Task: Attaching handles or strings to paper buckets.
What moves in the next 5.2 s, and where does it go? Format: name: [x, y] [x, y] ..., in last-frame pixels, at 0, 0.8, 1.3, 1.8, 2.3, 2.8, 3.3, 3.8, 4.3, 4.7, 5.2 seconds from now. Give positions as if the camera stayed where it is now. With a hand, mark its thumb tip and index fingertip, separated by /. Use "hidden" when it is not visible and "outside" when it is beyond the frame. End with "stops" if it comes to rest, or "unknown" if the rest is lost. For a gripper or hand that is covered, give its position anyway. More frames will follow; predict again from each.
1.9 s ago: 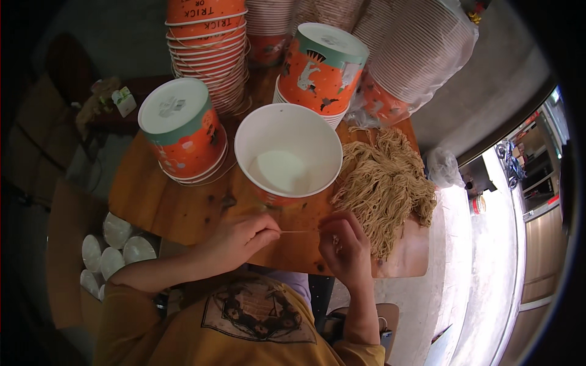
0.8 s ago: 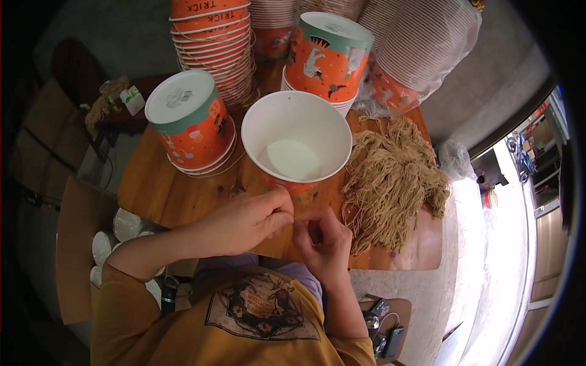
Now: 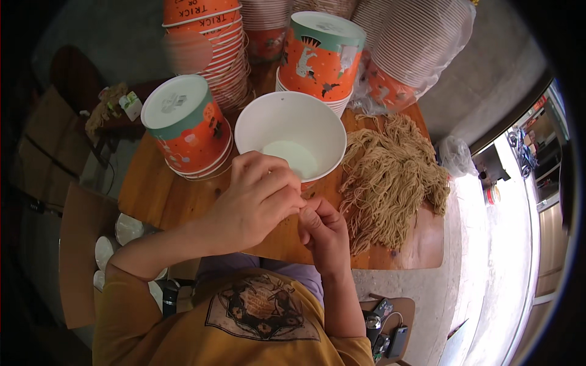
orange paper bucket: [290, 139] [292, 138] [294, 137] [279, 133] [279, 128] [278, 131] [278, 134] [279, 136] [288, 137] [291, 140] [293, 137]
piece of twine: [301, 210] [300, 188] [302, 188] [309, 180] [320, 166] [313, 167] [305, 182] [295, 175] [332, 169] [340, 166] [339, 176]
left hand: [289, 210]/[298, 201] [292, 187]/[297, 175] [292, 187]/[300, 174] [304, 173]/[304, 172] [310, 163]/[313, 156] [309, 169]/[316, 157] [307, 175]/[314, 177] [303, 182]/[314, 181] [326, 182]/[329, 184] [334, 187]/[335, 187] [336, 179]/[337, 182]
right hand: [305, 208]/[299, 211] [303, 193]/[311, 193] [304, 188]/[313, 189] [305, 185]/[315, 187] [322, 174]/[327, 170] [321, 170]/[321, 169] [285, 215]/[280, 203] [309, 152]/[296, 155] [355, 159]/[343, 156] [357, 166]/[349, 163] [324, 191]/[337, 191]

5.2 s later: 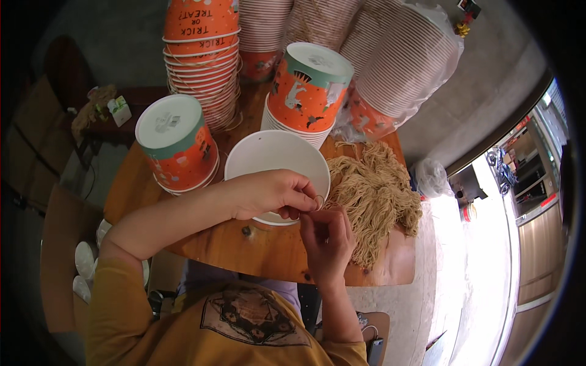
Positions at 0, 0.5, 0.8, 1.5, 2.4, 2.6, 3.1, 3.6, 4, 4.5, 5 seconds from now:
piece of twine: [318, 203] [311, 205] [308, 205] [308, 205] [311, 210] stops
left hand: [315, 206]/[316, 208] [306, 207]/[310, 200] [300, 204]/[306, 194] [294, 204]/[295, 198] [301, 213]/[313, 187] [304, 213]/[315, 186] [301, 218]/[317, 189] [308, 217]/[331, 198] [303, 215]/[320, 194] [303, 213]/[301, 205] [303, 214]/[302, 206]
right hand: [303, 217]/[315, 217] [327, 212]/[329, 205] [306, 210]/[314, 206] [305, 208]/[310, 209] [311, 215]/[317, 213] [317, 219]/[324, 212] [316, 222]/[318, 220] [314, 221]/[322, 217] [315, 217]/[319, 216] [320, 217]/[323, 215] [315, 220]/[321, 215]

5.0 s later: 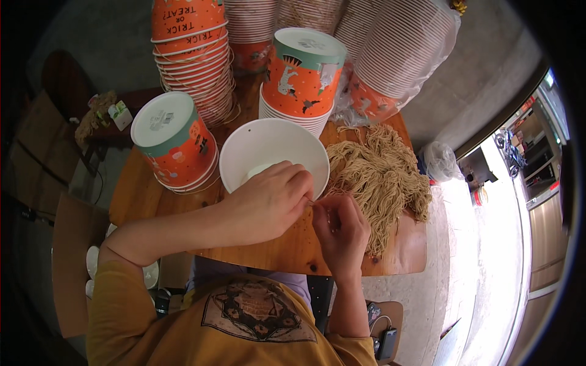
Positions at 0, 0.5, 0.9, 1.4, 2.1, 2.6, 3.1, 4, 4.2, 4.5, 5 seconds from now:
orange paper bucket: [274, 159] [279, 169] [305, 190] [302, 185] [299, 181] [292, 174] [293, 163] stops
piece of twine: [312, 203] [318, 215] [283, 204] [284, 190] [282, 186] [314, 167] [304, 162] [325, 157] [329, 159] [340, 165] [328, 159]
left hand: [303, 202]/[302, 194] [287, 222]/[287, 205] [245, 207]/[253, 205] [270, 199]/[269, 192] [255, 223]/[259, 210] [266, 148]/[259, 148] [320, 233]/[327, 184] [304, 237]/[305, 218] [312, 237]/[308, 216] [307, 229]/[305, 211] [297, 208]/[315, 195]
right hand: [316, 208]/[323, 203] [335, 221]/[338, 218] [300, 198]/[309, 197] [299, 184]/[309, 186] [302, 176]/[311, 181] [378, 175]/[371, 173] [371, 175]/[361, 164] [313, 245]/[321, 219] [308, 245]/[315, 228] [326, 232]/[334, 233] [324, 211]/[332, 210]

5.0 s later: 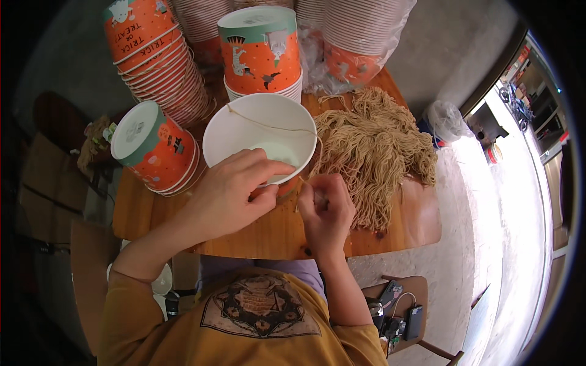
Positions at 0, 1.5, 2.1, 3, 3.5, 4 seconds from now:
orange paper bucket: [260, 142] [260, 134] [249, 147] stops
piece of twine: [298, 131] [298, 129] [275, 144] [290, 166] [295, 165] [287, 190]
left hand: [269, 189]/[285, 171] [289, 160]/[287, 157] [285, 188]/[294, 168] [295, 188]/[300, 192] [297, 183]/[301, 189] [291, 183]/[299, 181]
right hand: [305, 188]/[312, 185] [301, 172]/[308, 166] [290, 177]/[286, 181] [303, 162]/[300, 158] [301, 187]/[309, 180] [293, 198]/[299, 194]

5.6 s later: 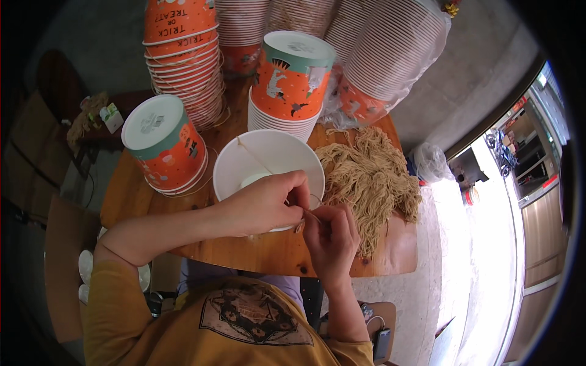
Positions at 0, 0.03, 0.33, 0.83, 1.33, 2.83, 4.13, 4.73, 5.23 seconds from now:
orange paper bucket: [268, 171] [267, 170] [272, 172] [273, 173] [274, 173] [273, 172] [274, 174] [273, 178] [290, 197]
piece of twine: [311, 197] [312, 196] [316, 205] [318, 204] [317, 205] [315, 217] [273, 173] [288, 177] [288, 222]
left hand: [300, 215]/[300, 205] [301, 215]/[302, 205] [308, 219]/[312, 203] [309, 220]/[313, 201] [308, 221]/[314, 198] [308, 222]/[315, 197] [304, 215]/[305, 207] [289, 229]/[287, 212] [239, 218]/[250, 216]
right hand: [308, 217]/[317, 216] [308, 216]/[318, 215] [314, 217]/[320, 217] [320, 221]/[326, 221] [316, 218]/[320, 218] [319, 224]/[321, 220] [317, 226]/[325, 222] [329, 231]/[331, 224] [309, 213]/[310, 206]

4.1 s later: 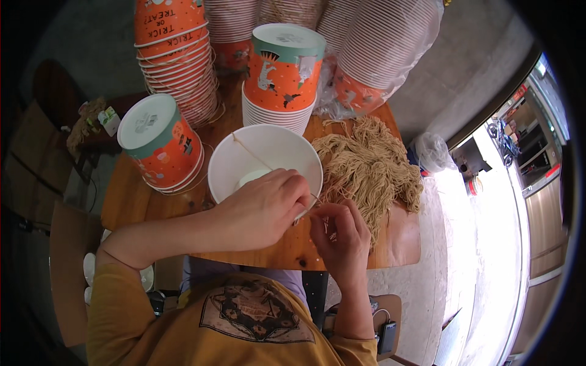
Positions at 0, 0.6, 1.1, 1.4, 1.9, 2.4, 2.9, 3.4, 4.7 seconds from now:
orange paper bucket: [266, 166] [266, 170] [287, 185] [284, 186] [287, 182] [291, 177] [263, 190] [120, 122] [154, 135]
piece of twine: [266, 165] [281, 169] [282, 214] [274, 193] [285, 189] [293, 177] [286, 167] hidden hidden
orange paper bucket: [285, 68] [285, 68] [285, 68] [285, 68] [285, 68] [285, 68] [285, 68] [285, 68] [315, 3]
left hand: [298, 207]/[299, 198] [283, 221]/[281, 203] [233, 212]/[244, 209] [246, 210]/[259, 205] [260, 218]/[263, 214] [268, 210]/[274, 208] [233, 210]/[249, 204] [56, 91]/[75, 71] [283, 73]/[282, 58]
right hand: [313, 218]/[321, 213] [326, 223]/[328, 215] [303, 204]/[304, 197] [280, 192]/[284, 188] [282, 192]/[286, 192] [291, 182]/[295, 183] [285, 208]/[292, 193] [187, 127]/[190, 142] outside

